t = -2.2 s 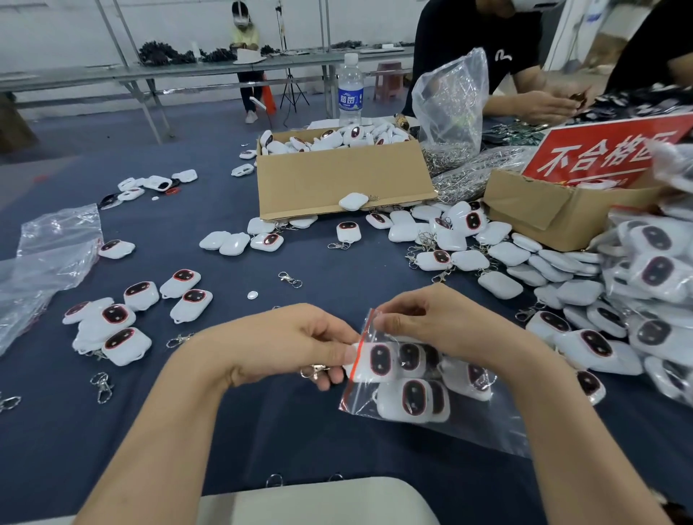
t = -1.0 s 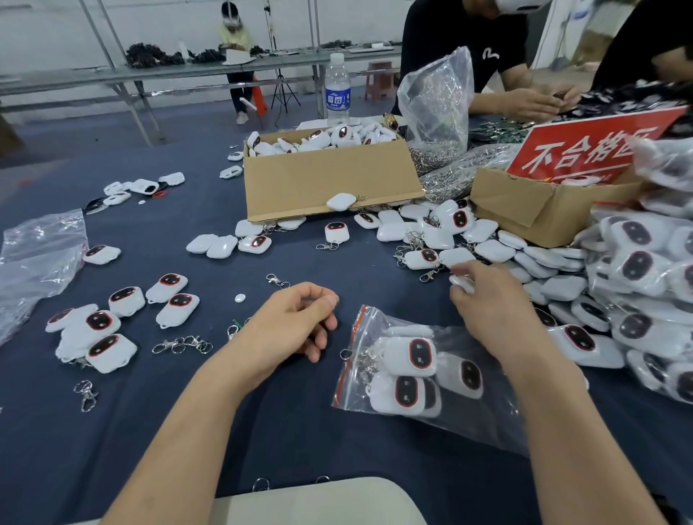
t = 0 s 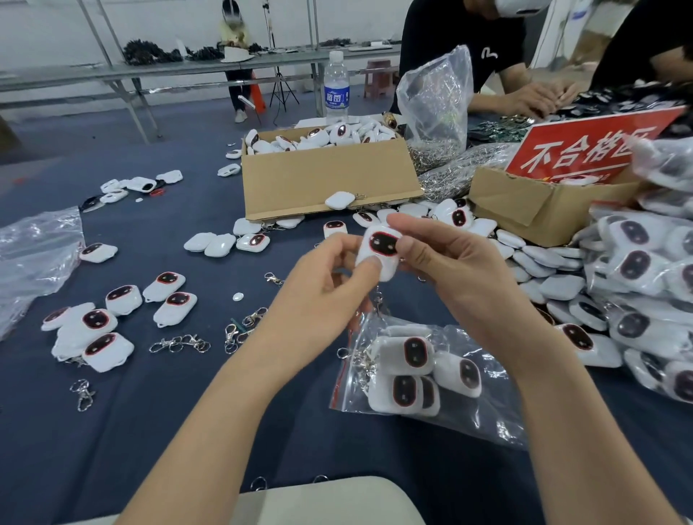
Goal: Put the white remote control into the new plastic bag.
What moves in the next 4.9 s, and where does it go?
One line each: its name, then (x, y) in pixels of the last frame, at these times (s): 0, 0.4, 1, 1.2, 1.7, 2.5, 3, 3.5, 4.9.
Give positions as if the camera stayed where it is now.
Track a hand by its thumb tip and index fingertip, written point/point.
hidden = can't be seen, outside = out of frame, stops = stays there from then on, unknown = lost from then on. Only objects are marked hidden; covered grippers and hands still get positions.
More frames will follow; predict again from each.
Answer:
clear zip bag with red strip: (424, 377) (424, 377) (424, 377) (424, 377) (424, 377) (424, 377) (423, 380) (438, 369) (436, 363)
white keychain remote control: (379, 252) (364, 258) (373, 263) (375, 262) (368, 260) (356, 254) (356, 365) (405, 362) (419, 353)
left hand: (375, 259)/(382, 257) (363, 253)/(357, 266) (372, 257)/(365, 272) (377, 260)/(372, 272) (374, 268)/(379, 262) (358, 263)/(367, 247) (344, 352)/(358, 349) (375, 325)/(388, 343) (322, 295)/(333, 303)
right hand: (402, 243)/(387, 224) (379, 253)/(368, 245) (387, 251)/(374, 259) (388, 250)/(377, 259) (388, 250)/(371, 254) (374, 267)/(364, 245) (358, 317)/(358, 316) (375, 299)/(372, 289) (484, 278)/(481, 255)

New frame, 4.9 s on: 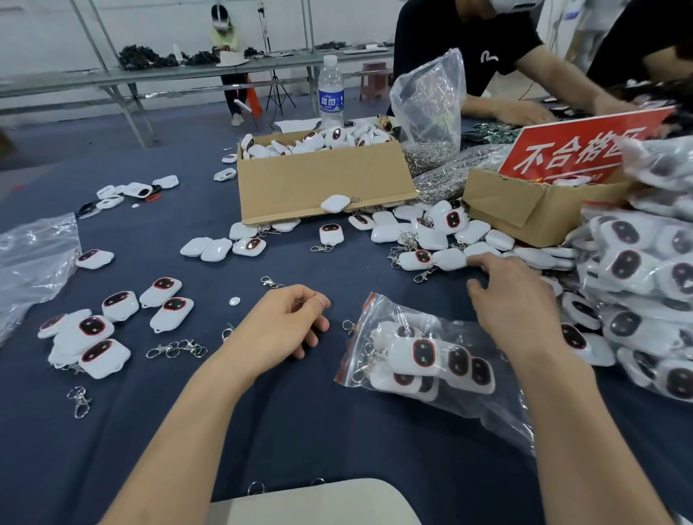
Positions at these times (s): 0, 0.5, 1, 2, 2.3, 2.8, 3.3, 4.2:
white keychain remote control: hidden hidden (475, 287) (368, 248) (367, 258) (369, 260) (366, 258) (346, 327)
left hand: (318, 298)/(329, 306) (316, 299)/(329, 307) (318, 298)/(330, 307) (359, 244)/(367, 240) (359, 250)/(372, 251) (362, 251)/(373, 252) (370, 264)/(375, 245) (340, 320)/(349, 319)
right hand: (479, 279)/(476, 256) (476, 290)/(460, 262) (470, 286)/(463, 277) (389, 239)/(375, 231) (385, 245)/(371, 244) (381, 248)/(372, 250) (380, 247)/(371, 249) (383, 292)/(380, 296)

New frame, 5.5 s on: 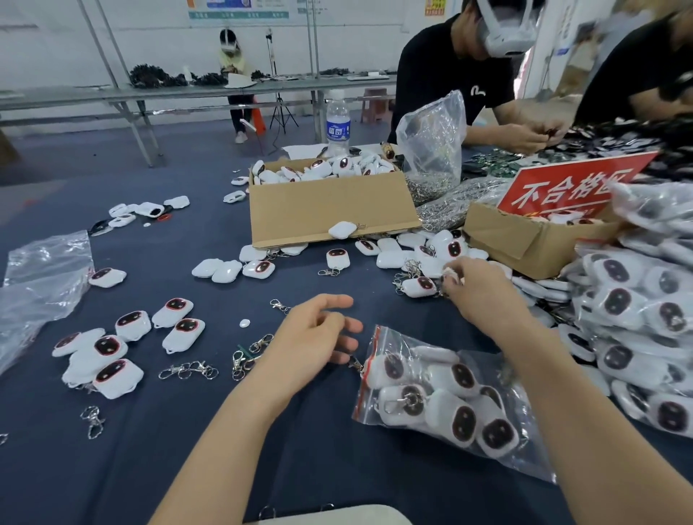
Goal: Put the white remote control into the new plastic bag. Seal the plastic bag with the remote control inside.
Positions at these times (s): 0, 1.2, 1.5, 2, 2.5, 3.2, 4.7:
white keychain remote control: (453, 276) (370, 293) (370, 293) (366, 291) (335, 320) (423, 359) hidden
left hand: (334, 315)/(354, 303) (365, 288)/(372, 292) (367, 289)/(376, 286) (370, 296)/(375, 278) (329, 318)/(356, 309) (385, 336)/(392, 304) (304, 358)/(303, 355)
right hand: (448, 277)/(446, 271) (380, 281)/(373, 278) (378, 280)/(372, 278) (378, 284)/(374, 277) (390, 294)/(385, 294) (398, 315)/(399, 331) (459, 316)/(438, 328)

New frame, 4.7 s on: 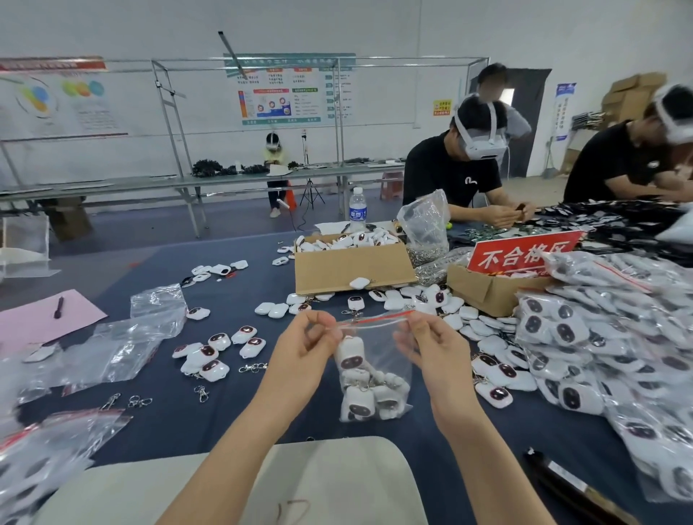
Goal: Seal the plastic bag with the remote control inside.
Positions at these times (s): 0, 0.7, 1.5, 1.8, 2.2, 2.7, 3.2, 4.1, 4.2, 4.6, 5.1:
clear zip bag with red strip: (374, 368) (370, 364) (373, 367) (369, 372) (368, 370) (361, 368) (361, 367) (365, 367) (364, 369) (394, 355) (492, 298)
left hand: (336, 330)/(337, 327) (336, 313)/(338, 305) (385, 319)/(379, 325) (383, 320)/(377, 328) (378, 318)/(374, 326) (366, 316)/(357, 327) (352, 320)/(352, 328) (336, 315)/(334, 327) (331, 317)/(332, 332) (399, 356)/(399, 350) (465, 280)/(470, 292)
right hand: (413, 314)/(402, 320) (400, 311)/(389, 322) (389, 320)/(380, 324) (388, 320)/(379, 320) (386, 317)/(377, 322) (369, 315)/(360, 317) (382, 315)/(375, 334) (394, 311)/(382, 323) (392, 314)/(382, 325) (419, 301)/(415, 317) (471, 319)/(460, 323)

